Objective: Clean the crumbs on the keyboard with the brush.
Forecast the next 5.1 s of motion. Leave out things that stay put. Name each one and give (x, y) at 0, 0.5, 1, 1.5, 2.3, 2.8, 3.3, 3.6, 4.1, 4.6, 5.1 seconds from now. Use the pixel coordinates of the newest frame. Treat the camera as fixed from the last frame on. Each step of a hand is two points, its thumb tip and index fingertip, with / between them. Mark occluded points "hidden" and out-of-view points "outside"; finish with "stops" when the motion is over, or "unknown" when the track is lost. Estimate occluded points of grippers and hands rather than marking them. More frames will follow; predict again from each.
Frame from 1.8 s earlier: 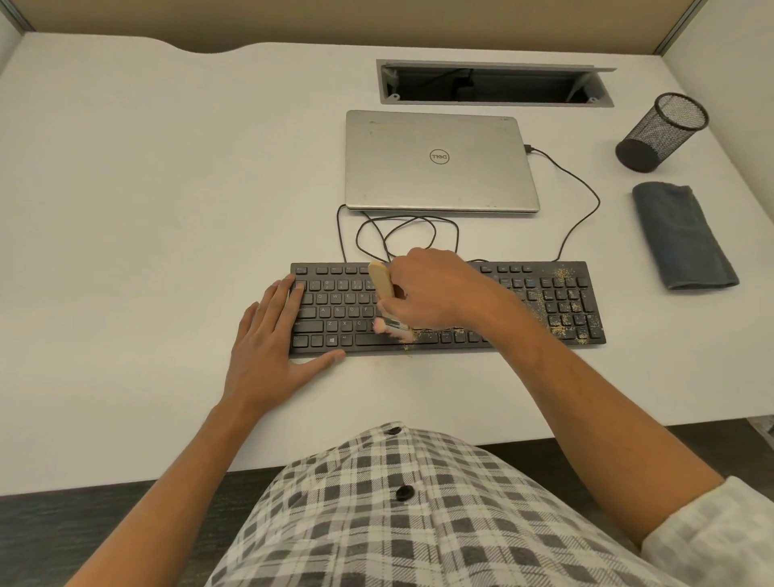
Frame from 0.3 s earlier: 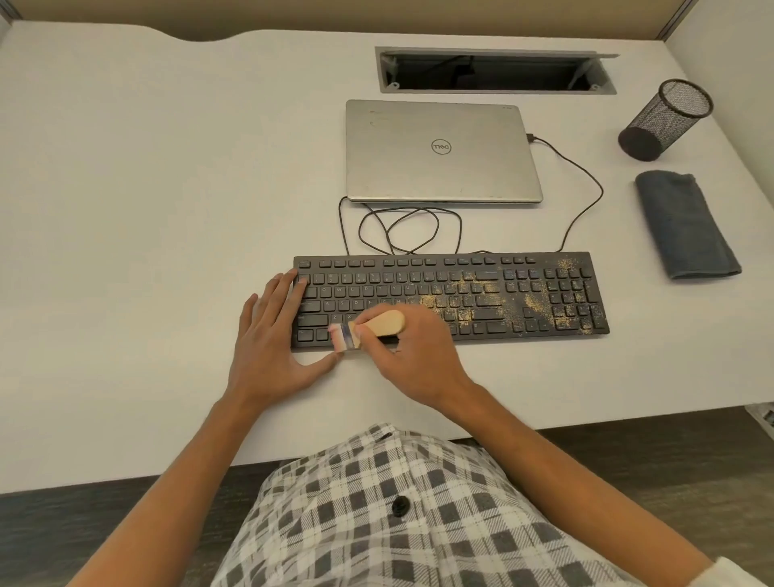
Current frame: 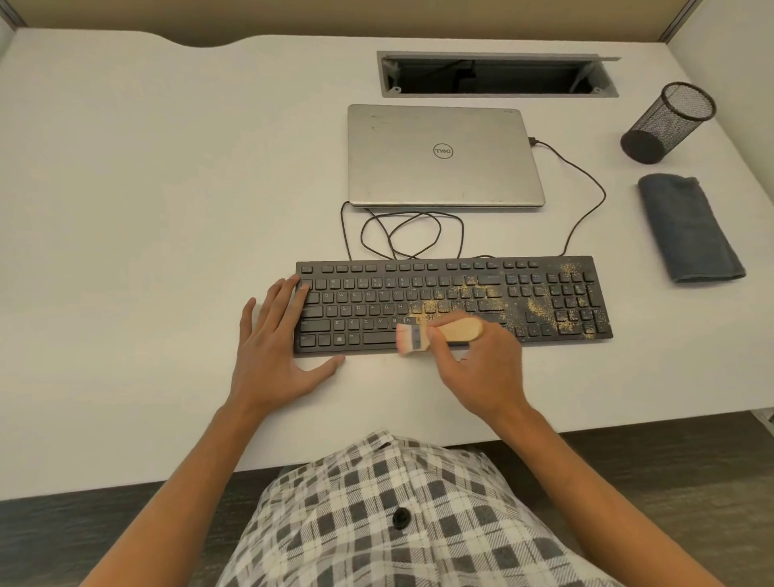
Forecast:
small wooden-handled paintbrush: (438, 333) (478, 312) (500, 309) (567, 289) (632, 241) (635, 234) (615, 245) (601, 259) (533, 267) (494, 264) (484, 255)
left hand: (340, 353)/(302, 284) (367, 339)/(331, 279) (426, 358)/(384, 285) (446, 345)/(403, 279) (530, 331)/(473, 260) (537, 334)/(475, 261) (539, 335)/(477, 259) (509, 337)/(457, 254) (437, 323)/(387, 254) (423, 342)/(371, 270) (418, 342)/(364, 282)
right hand: (435, 327)/(427, 329) (477, 304)/(469, 302) (493, 308)/(495, 305) (576, 277)/(568, 275) (639, 233)/(621, 238) (642, 226)/(621, 236) (621, 236)/(605, 241) (604, 250)/(587, 258) (535, 258)/(522, 262) (494, 246)/(490, 266) (482, 243)/(478, 257)

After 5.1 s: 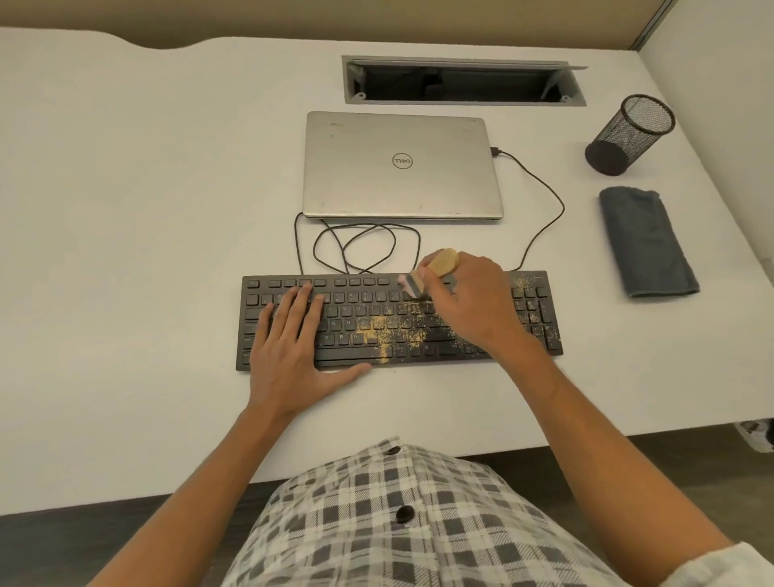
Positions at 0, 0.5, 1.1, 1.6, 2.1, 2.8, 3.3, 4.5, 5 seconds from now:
small wooden-handled paintbrush: (427, 274) (417, 268) (402, 278) (375, 270) (363, 271) (347, 273) (350, 277) (381, 269) (414, 266)
right hand: (423, 262)/(423, 275) (411, 259)/(417, 270) (392, 269)/(409, 283) (368, 259)/(382, 271) (352, 266)/(371, 274) (332, 267)/(360, 279) (330, 260)/(361, 269) (375, 264)/(393, 268) (406, 256)/(428, 268)

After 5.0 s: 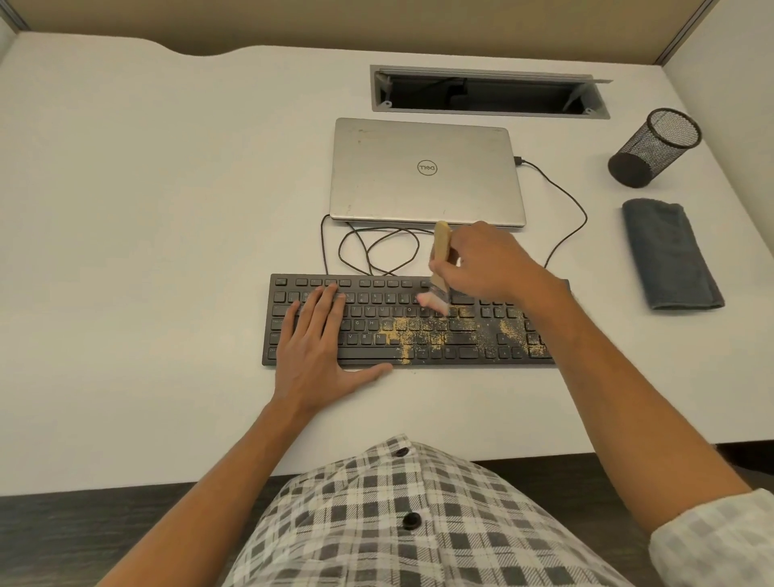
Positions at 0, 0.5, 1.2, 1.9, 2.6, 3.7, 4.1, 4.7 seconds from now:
small wooden-handled paintbrush: (439, 269) (438, 261) (457, 276) (454, 265) (462, 266) (489, 280) (486, 271) (454, 299)
left hand: (386, 359)/(334, 296) (387, 359)/(335, 295) (386, 360)/(334, 296) (386, 359)/(334, 296) (387, 360)/(334, 296) (386, 359)/(334, 295) (386, 360)/(335, 295) (369, 359)/(325, 296)
right hand: (432, 259)/(453, 271) (432, 254)/(451, 267) (445, 266)/(471, 272) (447, 258)/(470, 271) (456, 256)/(469, 272) (480, 259)/(488, 280) (485, 263)/(490, 277) (446, 297)/(440, 306)

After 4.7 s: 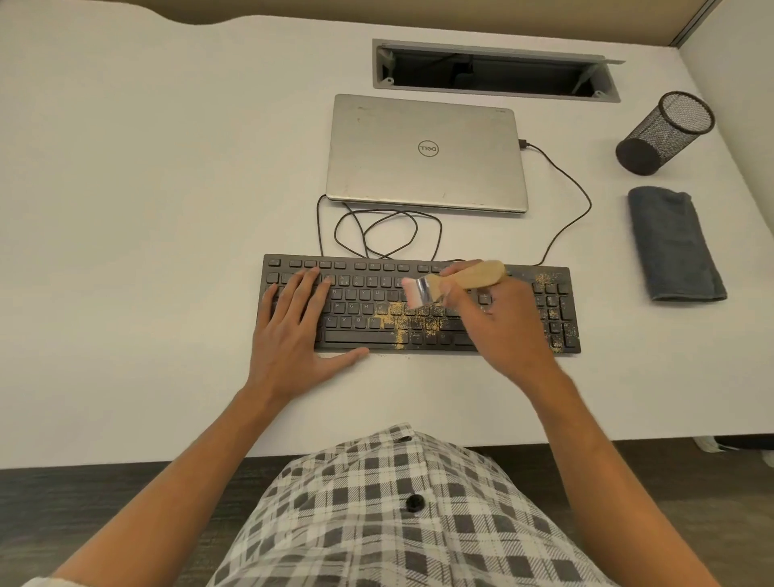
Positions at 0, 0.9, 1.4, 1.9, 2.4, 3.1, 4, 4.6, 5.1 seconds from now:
small wooden-handled paintbrush: (450, 283) (368, 303) (344, 289) (349, 279) (344, 298) (329, 295) (393, 313) (401, 336) (425, 295)
left hand: (363, 343)/(319, 278) (340, 342)/(302, 277) (339, 342)/(302, 278) (340, 341)/(304, 278) (338, 342)/(298, 278) stops
right hand: (442, 281)/(435, 290) (358, 291)/(382, 314) (336, 281)/(364, 303) (340, 274)/(364, 293) (330, 270)/(353, 296) (318, 285)/(337, 300) (386, 306)/(381, 320) (403, 333)/(394, 340) (424, 280)/(416, 293)

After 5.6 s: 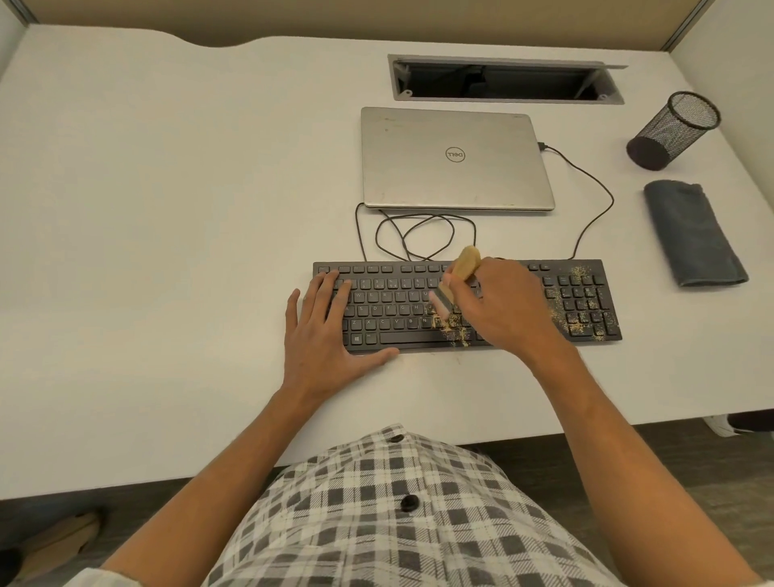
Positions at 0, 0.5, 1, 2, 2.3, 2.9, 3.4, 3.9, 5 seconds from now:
small wooden-handled paintbrush: (453, 283) (442, 281) (436, 273) (430, 286) (431, 283) (435, 275) (442, 288) (451, 290) (447, 279)
right hand: (449, 270)/(462, 292) (433, 268)/(446, 286) (428, 261)/(437, 276) (417, 268)/(434, 283) (419, 264)/(442, 292) (426, 266)/(438, 282) (431, 269)/(446, 287) (439, 272)/(457, 290) (434, 260)/(453, 285)

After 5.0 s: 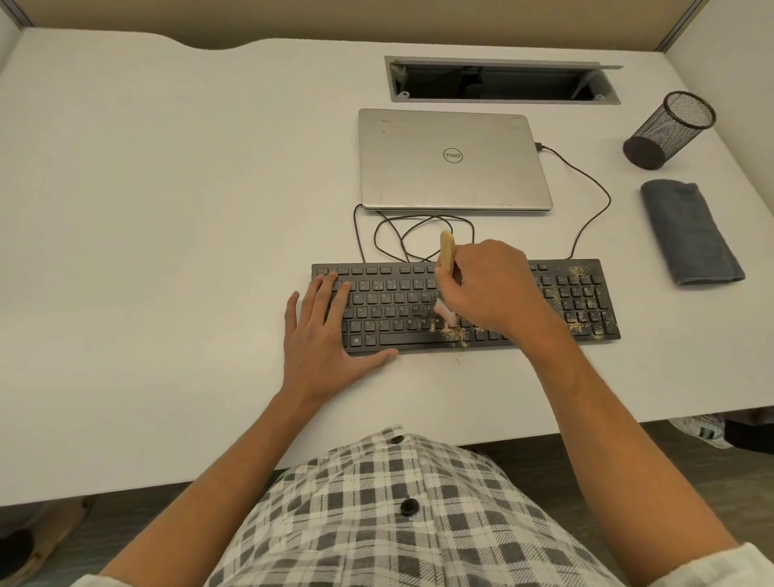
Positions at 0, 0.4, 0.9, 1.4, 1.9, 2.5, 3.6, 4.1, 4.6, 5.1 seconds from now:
small wooden-handled paintbrush: (446, 280) (430, 276) (431, 292) (426, 301) (468, 291) (448, 307) (439, 297) (439, 297) (429, 288) (463, 291)
right hand: (432, 260)/(452, 285) (422, 272)/(440, 292) (419, 280)/(443, 301) (409, 284)/(427, 300) (462, 274)/(474, 295) (434, 290)/(452, 305) (425, 279)/(447, 296) (425, 281)/(437, 294) (417, 282)/(418, 294) (457, 280)/(455, 300)

